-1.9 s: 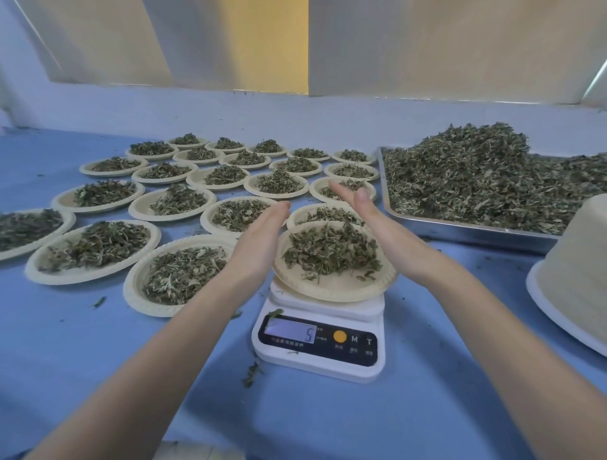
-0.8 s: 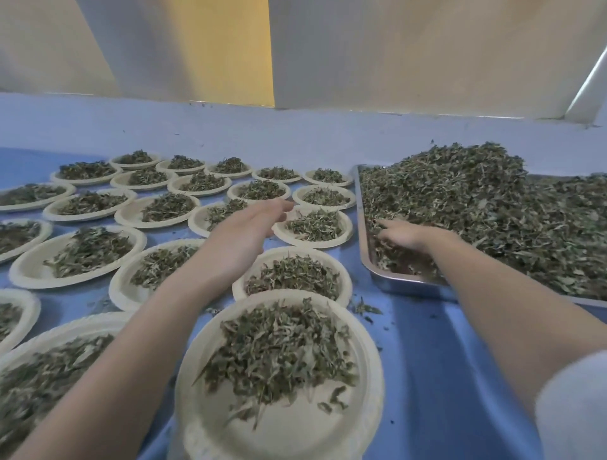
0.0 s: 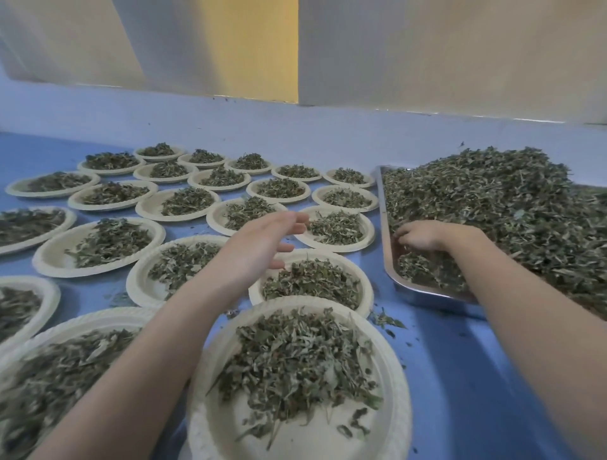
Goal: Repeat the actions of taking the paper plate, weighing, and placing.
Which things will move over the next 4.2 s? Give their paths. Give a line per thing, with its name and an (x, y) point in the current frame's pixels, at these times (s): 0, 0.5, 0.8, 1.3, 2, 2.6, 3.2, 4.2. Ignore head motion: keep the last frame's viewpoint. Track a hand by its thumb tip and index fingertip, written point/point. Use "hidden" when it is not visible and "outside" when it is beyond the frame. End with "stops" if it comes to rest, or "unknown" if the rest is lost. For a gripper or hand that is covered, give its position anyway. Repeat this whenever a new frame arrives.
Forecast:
pinch of dried leaves: hidden hidden hidden (410, 271) (271, 366) hidden hidden hidden
left hand: (292, 206)/(315, 211) (286, 202)/(309, 207) (285, 208)/(305, 211) (283, 215)/(303, 219) (272, 216)/(293, 219) (280, 225)/(294, 227) (285, 228)/(300, 233) (218, 277)/(235, 266)
right hand: (403, 241)/(396, 242) (392, 254)/(395, 262) (387, 252)/(394, 253) (392, 253)/(421, 283) (230, 382)/(223, 363) (349, 238)/(327, 223) (351, 241)/(333, 228) (255, 388)/(248, 346)

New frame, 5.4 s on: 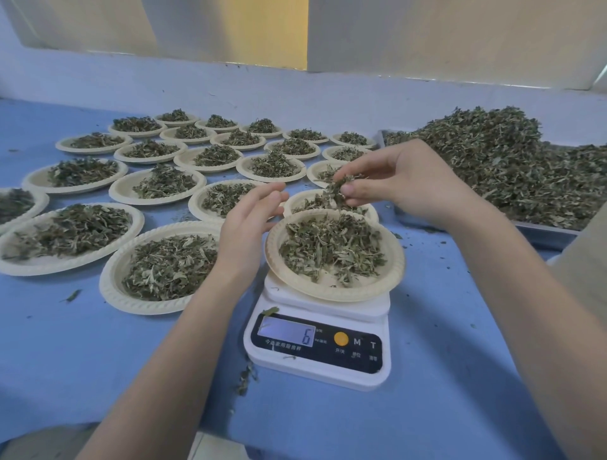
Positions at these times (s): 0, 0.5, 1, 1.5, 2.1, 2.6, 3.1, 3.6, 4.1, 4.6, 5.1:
pinch of dried leaves: (340, 191) (337, 195) (341, 192) (336, 208) (341, 212) (341, 214) (340, 205) (342, 202) (407, 171) hidden hidden
left hand: (278, 190)/(289, 184) (278, 193)/(291, 184) (276, 194)/(290, 185) (275, 194)/(288, 183) (273, 193)/(288, 183) (272, 193)/(288, 183) (271, 193)/(288, 184) (276, 193)/(291, 183) (356, 168)/(363, 154) (336, 177)/(344, 163) (292, 201)/(279, 191)
right hand: (344, 192)/(333, 173) (340, 197)/(327, 177) (333, 184)/(343, 174) (341, 208)/(323, 196) (338, 206)/(332, 202) (340, 208)/(320, 186) (341, 208)/(333, 197) (345, 204)/(337, 196) (403, 162)/(400, 164) (378, 180)/(376, 172) (368, 192)/(360, 190)

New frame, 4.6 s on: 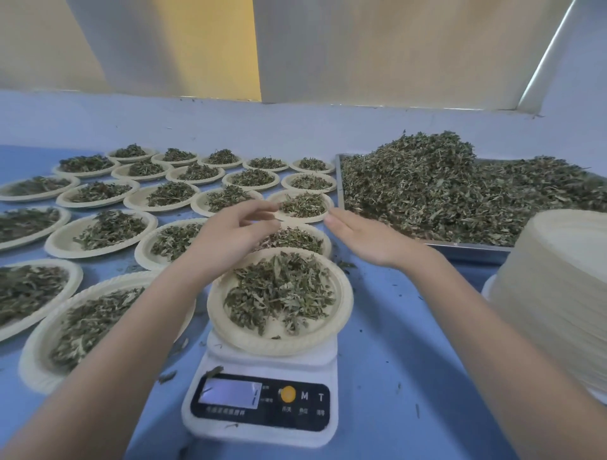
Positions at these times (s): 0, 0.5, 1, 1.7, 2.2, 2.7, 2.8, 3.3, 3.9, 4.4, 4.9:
paper plate with dried leaves: (280, 300) (275, 296) (168, 215) outside outside outside stops
left hand: (280, 219)/(287, 204) (235, 248)/(226, 235) (104, 197)/(119, 171) outside outside outside outside (158, 125)/(177, 121) (531, 188)/(532, 201) (526, 231)/(551, 230) (531, 205)/(539, 203)
right hand: (323, 216)/(324, 205) (303, 239)/(307, 227) (194, 162)/(213, 162) outside/(6, 156) outside outside outside (146, 147)/(150, 98) (529, 201)/(522, 201) (590, 219)/(584, 217) (597, 224)/outside

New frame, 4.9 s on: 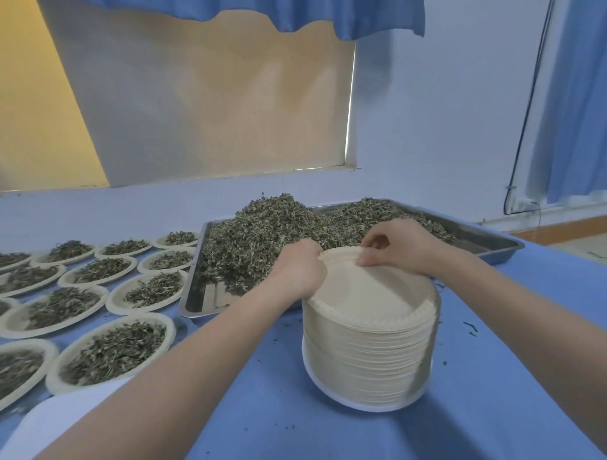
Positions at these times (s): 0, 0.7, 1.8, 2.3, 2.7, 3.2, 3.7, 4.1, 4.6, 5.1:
paper plate: (370, 286) (328, 259) (90, 421) stops
left hand: (310, 259)/(322, 253) (265, 238)/(281, 226) (21, 395)/(32, 377) outside outside outside outside outside (124, 329)/(116, 264) (213, 290)/(211, 261)
right hand: (355, 263)/(360, 253) (317, 227)/(315, 223) (106, 332)/(116, 339) (149, 304)/(156, 304) unknown

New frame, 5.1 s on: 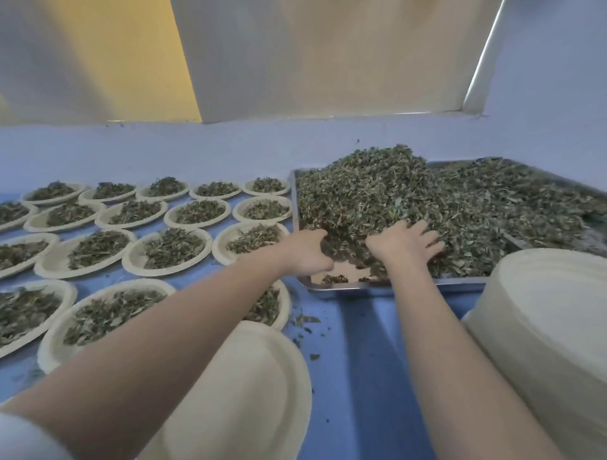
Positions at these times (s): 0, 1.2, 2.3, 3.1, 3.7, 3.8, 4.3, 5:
handful of dried leaves: hidden (324, 253) (298, 225) (212, 448) stops
small clump of dried leaves: hidden hidden hidden hidden hidden hidden (193, 385) (174, 365)
left hand: (334, 260)/(326, 223) (314, 268)/(326, 256) (279, 221)/(307, 207) (160, 336)/(182, 320) (119, 337)/(145, 303) (118, 335)/(143, 305) (117, 338)/(139, 311) (121, 330)/(138, 300)
right hand: (370, 242)/(406, 227) (318, 239)/(329, 247) (301, 194)/(294, 197) (168, 411)/(164, 357) (157, 315)/(144, 279) (131, 319)/(142, 282) (158, 432)/(170, 352) (158, 369)/(148, 359)

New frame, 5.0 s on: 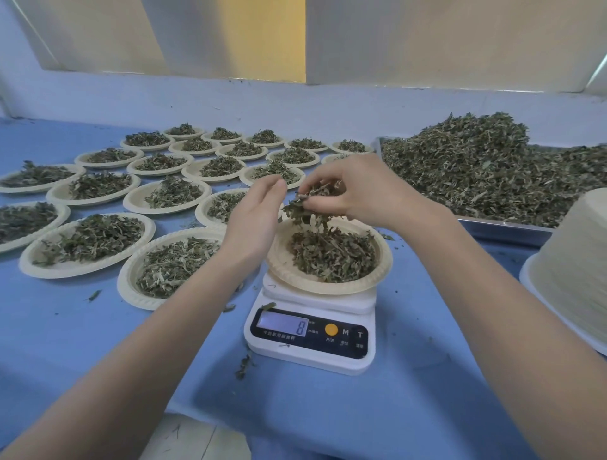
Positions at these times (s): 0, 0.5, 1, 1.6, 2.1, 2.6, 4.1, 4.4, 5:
small clump of dried leaves: (309, 204) (313, 203) (317, 210) (317, 205) (311, 202) (327, 198) (345, 197) (345, 198) hidden
left hand: (278, 178)/(282, 171) (287, 187)/(301, 177) (288, 188)/(307, 182) (301, 203)/(316, 191) (316, 218)/(321, 194) (304, 223)/(317, 211) (306, 233)/(323, 202) (307, 228)/(325, 207) (390, 173)/(402, 151)
right hand: (300, 203)/(294, 196) (300, 198)/(298, 188) (303, 195)/(293, 184) (316, 195)/(300, 193) (311, 198)/(301, 191) (331, 195)/(315, 172) (350, 194)/(340, 182) (348, 194)/(341, 182) (390, 182)/(393, 195)

